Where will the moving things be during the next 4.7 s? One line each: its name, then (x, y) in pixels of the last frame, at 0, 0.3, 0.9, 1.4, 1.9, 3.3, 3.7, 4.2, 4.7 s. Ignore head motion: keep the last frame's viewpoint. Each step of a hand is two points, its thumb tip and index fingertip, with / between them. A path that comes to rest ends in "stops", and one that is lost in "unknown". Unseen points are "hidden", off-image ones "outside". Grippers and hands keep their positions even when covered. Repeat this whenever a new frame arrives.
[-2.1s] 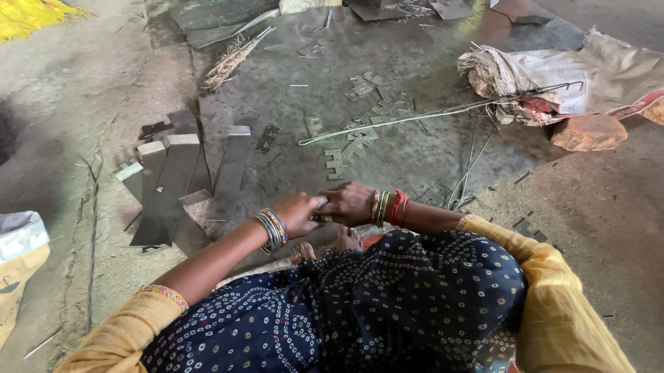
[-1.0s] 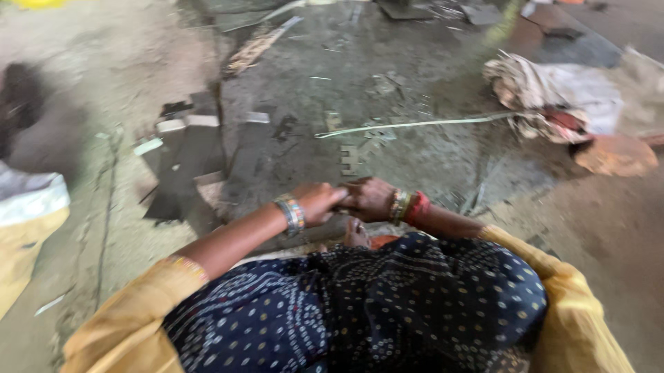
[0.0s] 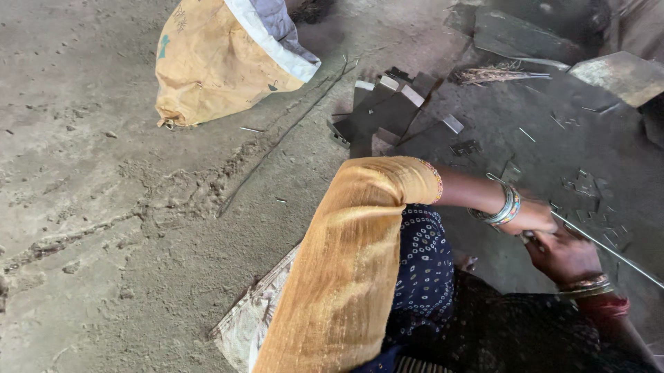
left hand: (519, 226)/(534, 228) (532, 237)/(548, 231) (556, 202)/(569, 203) (541, 179)/(560, 181) (475, 219)/(490, 215) (460, 223)/(476, 209) (467, 216)/(473, 210) (476, 206)/(485, 200) (481, 193)/(490, 185)
right hand: (525, 239)/(535, 234) (532, 247)/(541, 233) (580, 224)/(576, 205) (548, 197)/(551, 189) (488, 228)/(480, 219) (466, 228)/(466, 219) (464, 224)/(465, 215) (468, 216)/(472, 202) (468, 212)/(478, 200)

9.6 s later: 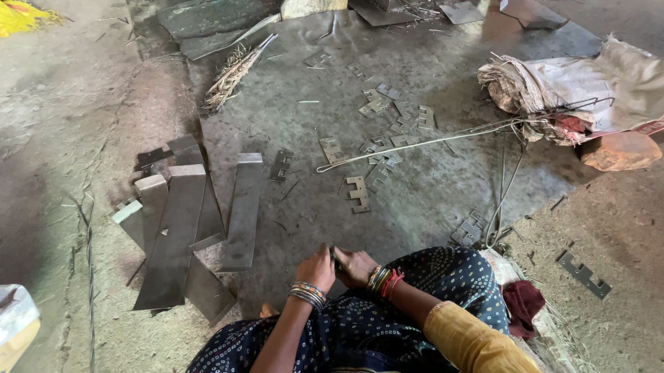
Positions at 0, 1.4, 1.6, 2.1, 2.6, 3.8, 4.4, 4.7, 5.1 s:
E-shaped metal plate: (359, 194) (359, 194) (359, 194) (359, 194) (359, 194) (359, 194) (359, 194) (346, 199) (355, 194)
E-shaped metal plate: hidden (376, 178) (376, 178) (376, 178) (376, 178) (375, 212) (372, 221) (315, 245) (298, 236)
left hand: (332, 260)/(324, 247) (335, 260)/(327, 249) (334, 261)/(327, 250) (330, 261)/(327, 249) (331, 260)/(328, 244) (330, 256)/(322, 246) (327, 244)/(318, 241) (306, 239)/(301, 251) (286, 235)/(290, 244)
right hand: (336, 268)/(336, 257) (335, 270)/(337, 257) (336, 270)/(336, 257) (338, 271)/(334, 254) (336, 271)/(335, 253) (385, 206)/(385, 197) (366, 225)/(369, 211) (339, 217)/(339, 204) (349, 211)/(353, 201)

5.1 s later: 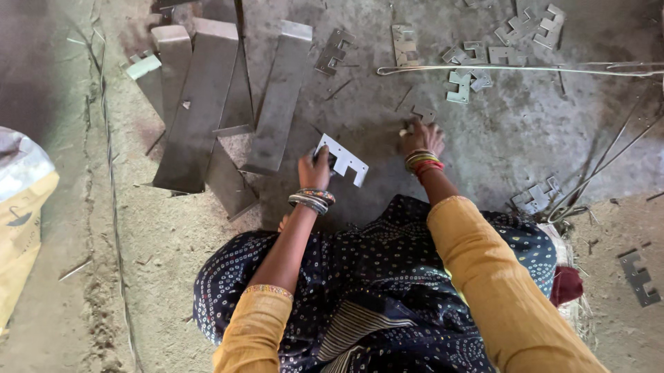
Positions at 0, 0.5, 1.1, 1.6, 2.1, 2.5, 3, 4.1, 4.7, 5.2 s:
maroon cloth rag: (565, 285) (565, 285) (565, 285) (565, 285) (565, 285) (565, 285) (565, 285) (565, 285) (565, 285) (602, 271)
E-shaped metal plate: (420, 116) (409, 137) (362, 146) (374, 164) (357, 181) (372, 172) (385, 164) hidden (444, 147) (444, 147)
E-shaped metal plate: (343, 160) (319, 169) (305, 160) (327, 160) (335, 166) (325, 156) (333, 159) hidden (456, 162) (456, 162)
left hand: (326, 145)/(328, 155) (313, 152)/(307, 158) (314, 156)/(307, 156) (319, 148)/(313, 154) (316, 138)/(314, 142) (337, 156)/(323, 147) (346, 160)/(329, 153) (361, 161)/(355, 151) (340, 153)/(339, 151) (308, 144)/(338, 137)
right hand: (404, 133)/(413, 122) (416, 149)/(423, 146) (363, 177)/(370, 176) (375, 181)/(379, 175) (382, 173)/(361, 164) (362, 180)/(355, 168) (384, 173)/(382, 169) (460, 149)/(387, 137) (582, 265)/(611, 262) (611, 279)/(622, 275)

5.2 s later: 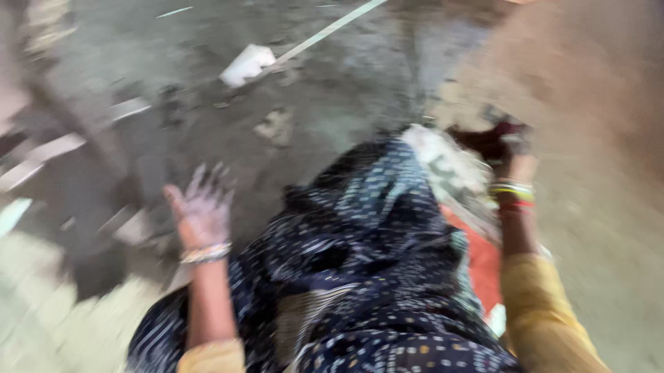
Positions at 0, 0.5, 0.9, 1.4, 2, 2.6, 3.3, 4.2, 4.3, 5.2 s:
maroon cloth rag: (488, 142) (244, 197) (226, 226) (250, 209) (218, 197) (170, 165) (228, 241) (241, 232) (242, 228) (254, 190)
left hand: (164, 190)/(203, 167) (197, 185)/(240, 129) (169, 211)/(205, 127) (175, 214)/(219, 128) (145, 248)/(203, 134) (122, 241)/(191, 140) (238, 206)/(255, 182) (209, 232)/(227, 175) (214, 218)/(259, 177) (310, 259)/(253, 195)
right hand: (497, 144)/(503, 135) (265, 204)/(238, 170) (254, 241)/(231, 202) (277, 220)/(270, 182) (247, 182)/(230, 146) (203, 173)/(183, 114) (246, 180)/(233, 161) (258, 235)/(230, 209) (262, 229)/(225, 202) (257, 219)/(243, 159)

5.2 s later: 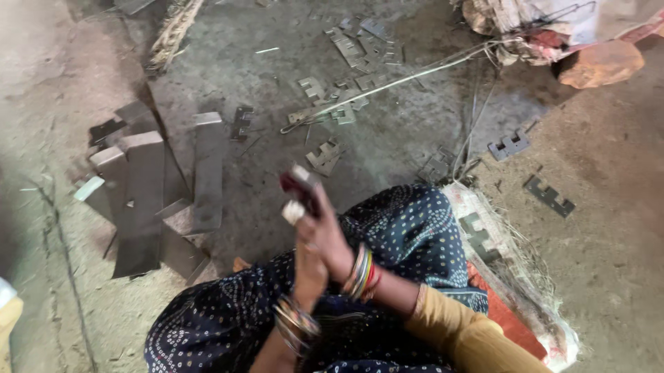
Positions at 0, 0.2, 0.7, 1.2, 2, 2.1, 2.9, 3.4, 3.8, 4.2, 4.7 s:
maroon cloth rag: (298, 189) (301, 184) (300, 191) (333, 189) (327, 213) (335, 214) (307, 193) (301, 180) (322, 186) (324, 214) hidden
left hand: (330, 254)/(294, 196) (368, 283)/(315, 202) (357, 267)/(306, 187) (391, 293)/(357, 202) (389, 300)/(346, 205) (383, 293)/(354, 209) (291, 239)/(323, 189) (288, 246)/(316, 200) (373, 279)/(328, 204) (323, 231)/(298, 198) (269, 198)/(280, 220)
right hand: (293, 216)/(293, 166) (314, 185)/(300, 167) (335, 212)/(312, 174) (345, 172)/(333, 179) (350, 191)/(336, 183) (355, 182)/(338, 188) (323, 205)/(319, 172) (311, 193)/(304, 163) (333, 192)/(325, 172) (346, 196)/(312, 193) (316, 281)/(291, 219)

